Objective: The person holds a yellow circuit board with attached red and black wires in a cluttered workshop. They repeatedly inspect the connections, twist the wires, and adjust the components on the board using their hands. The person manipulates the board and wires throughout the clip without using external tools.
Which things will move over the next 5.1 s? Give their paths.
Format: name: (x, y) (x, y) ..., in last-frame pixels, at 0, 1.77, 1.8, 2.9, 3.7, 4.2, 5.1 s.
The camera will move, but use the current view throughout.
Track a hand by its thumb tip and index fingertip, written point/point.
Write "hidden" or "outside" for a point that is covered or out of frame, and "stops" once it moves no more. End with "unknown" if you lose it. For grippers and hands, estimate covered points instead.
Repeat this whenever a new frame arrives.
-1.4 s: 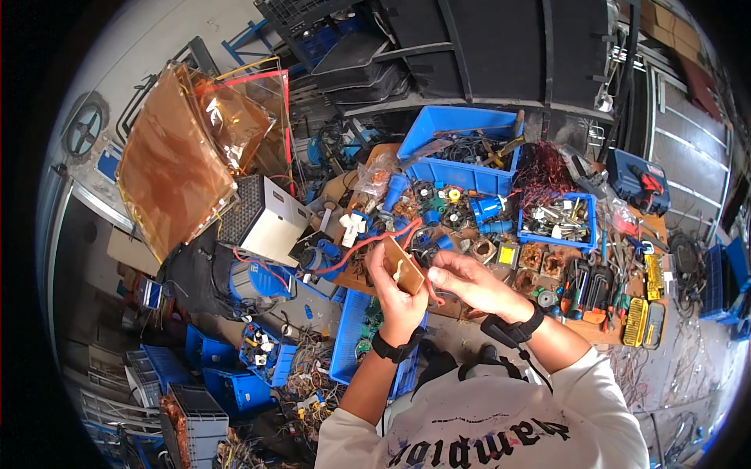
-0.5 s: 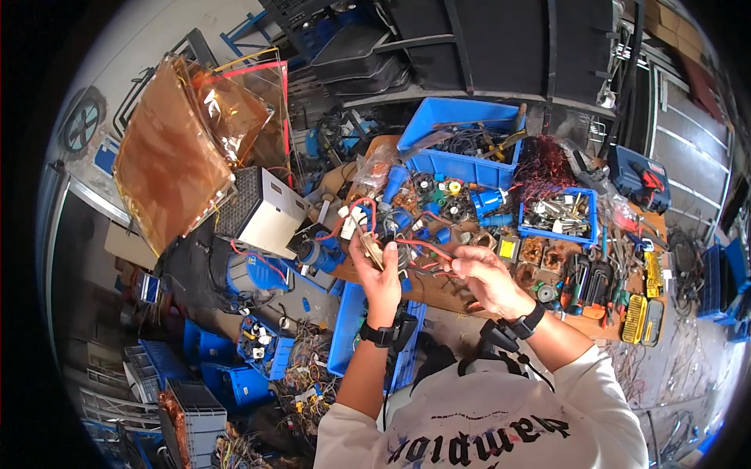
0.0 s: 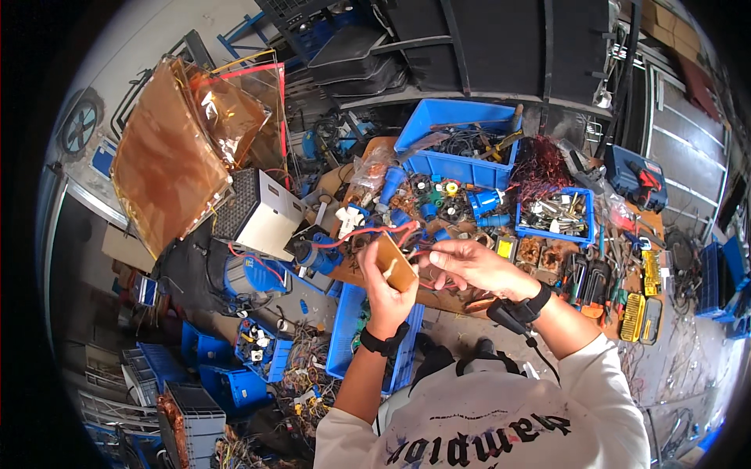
yellow circuit board with coil and wires: (395, 261) (354, 253) (355, 253) (393, 273) (331, 259) (307, 261) (309, 235)
left hand: (415, 268)/(377, 242) (369, 250)/(344, 235) (371, 251)/(344, 236) (410, 279)/(378, 240) (346, 256)/(317, 238) (310, 261)/(302, 250) (308, 229)/(311, 217)
right hand: (432, 257)/(427, 268) (528, 232)/(529, 253) (524, 231)/(526, 253) (448, 280)/(440, 256) (544, 185)/(542, 207) (537, 200)/(532, 209) (431, 214)/(425, 242)

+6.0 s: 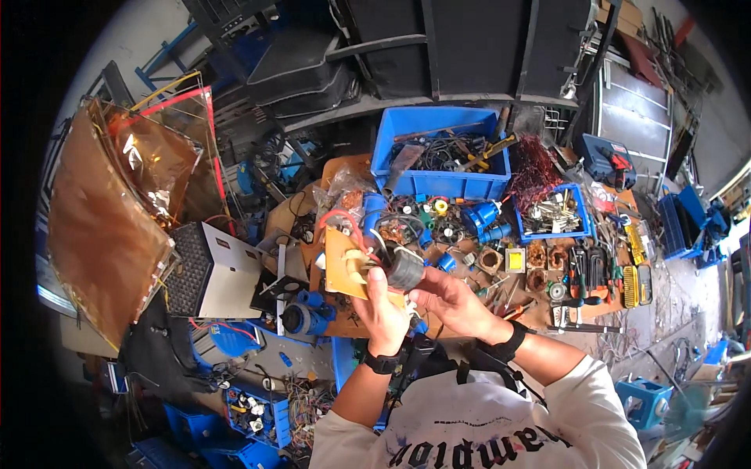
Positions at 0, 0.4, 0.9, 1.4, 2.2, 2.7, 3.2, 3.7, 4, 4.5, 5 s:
yellow circuit board with coil and wires: (354, 265) (355, 277) (372, 305) (351, 323) (346, 310) (355, 318) (346, 311) (351, 310) (362, 309) (357, 298) (355, 280)
left hand: (370, 271)/(355, 237) (383, 295)/(366, 251) (416, 332)/(373, 249) (389, 366)/(367, 267) (428, 348)/(375, 270) (432, 353)/(377, 275) (427, 350)/(379, 273) (426, 347)/(378, 271) (439, 347)/(411, 286) (428, 331)/(381, 268) (398, 316)/(390, 254)
right hand: (412, 294)/(405, 283) (427, 290)/(418, 288) (442, 292)/(435, 286) (440, 318)/(429, 309) (440, 318)/(432, 309) (436, 320)/(428, 313) (445, 324)/(434, 317) (444, 333)/(439, 327) (442, 333)/(441, 327) (439, 315)/(430, 306) (446, 297)/(450, 291)

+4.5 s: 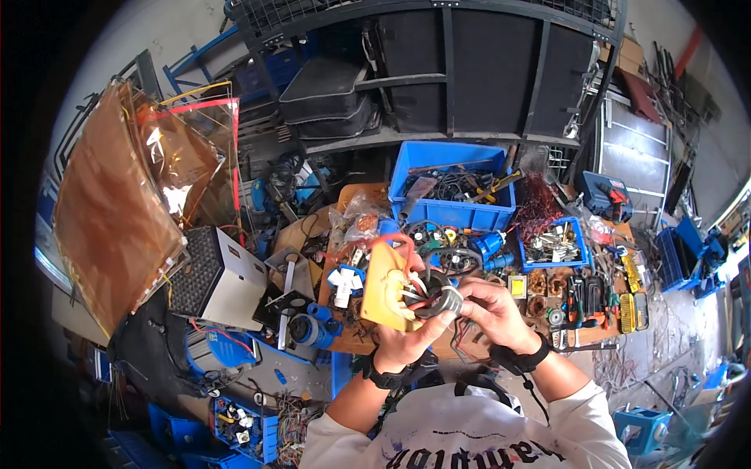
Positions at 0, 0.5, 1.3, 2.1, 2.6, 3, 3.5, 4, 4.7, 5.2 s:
yellow circuit board with coil and wires: (387, 287) (386, 272) (388, 293) (395, 298) (425, 311) (416, 301) (418, 273) (433, 282) (429, 322) (416, 286)
left hand: (450, 313)/(413, 258) (425, 300)/(416, 254) (433, 316)/(398, 265) (445, 321)/(404, 268) (459, 337)/(427, 277) (453, 334)/(426, 273) (454, 308)/(433, 255) (467, 320)/(446, 264) (459, 360)/(448, 296) (457, 321)/(429, 263)
right hand: (456, 309)/(448, 302) (462, 294)/(466, 287) (449, 313)/(449, 293) (449, 314)/(455, 300) (453, 309)/(453, 293) (461, 297)/(461, 283) (461, 274)/(463, 265) (469, 284)/(469, 271) (467, 322)/(469, 308) (471, 289)/(474, 278)

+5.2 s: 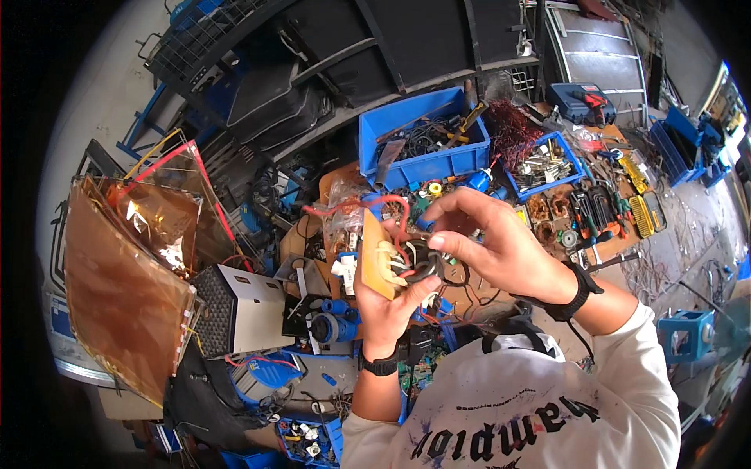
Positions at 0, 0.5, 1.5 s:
yellow circuit board with coil and wires: (379, 256) (354, 257) (356, 271)
left hand: (438, 279)/(391, 226) (397, 282)/(362, 229) (353, 258)/(366, 244)
right hand: (432, 240)/(436, 227) (460, 231)/(459, 224) (431, 291)/(426, 267)

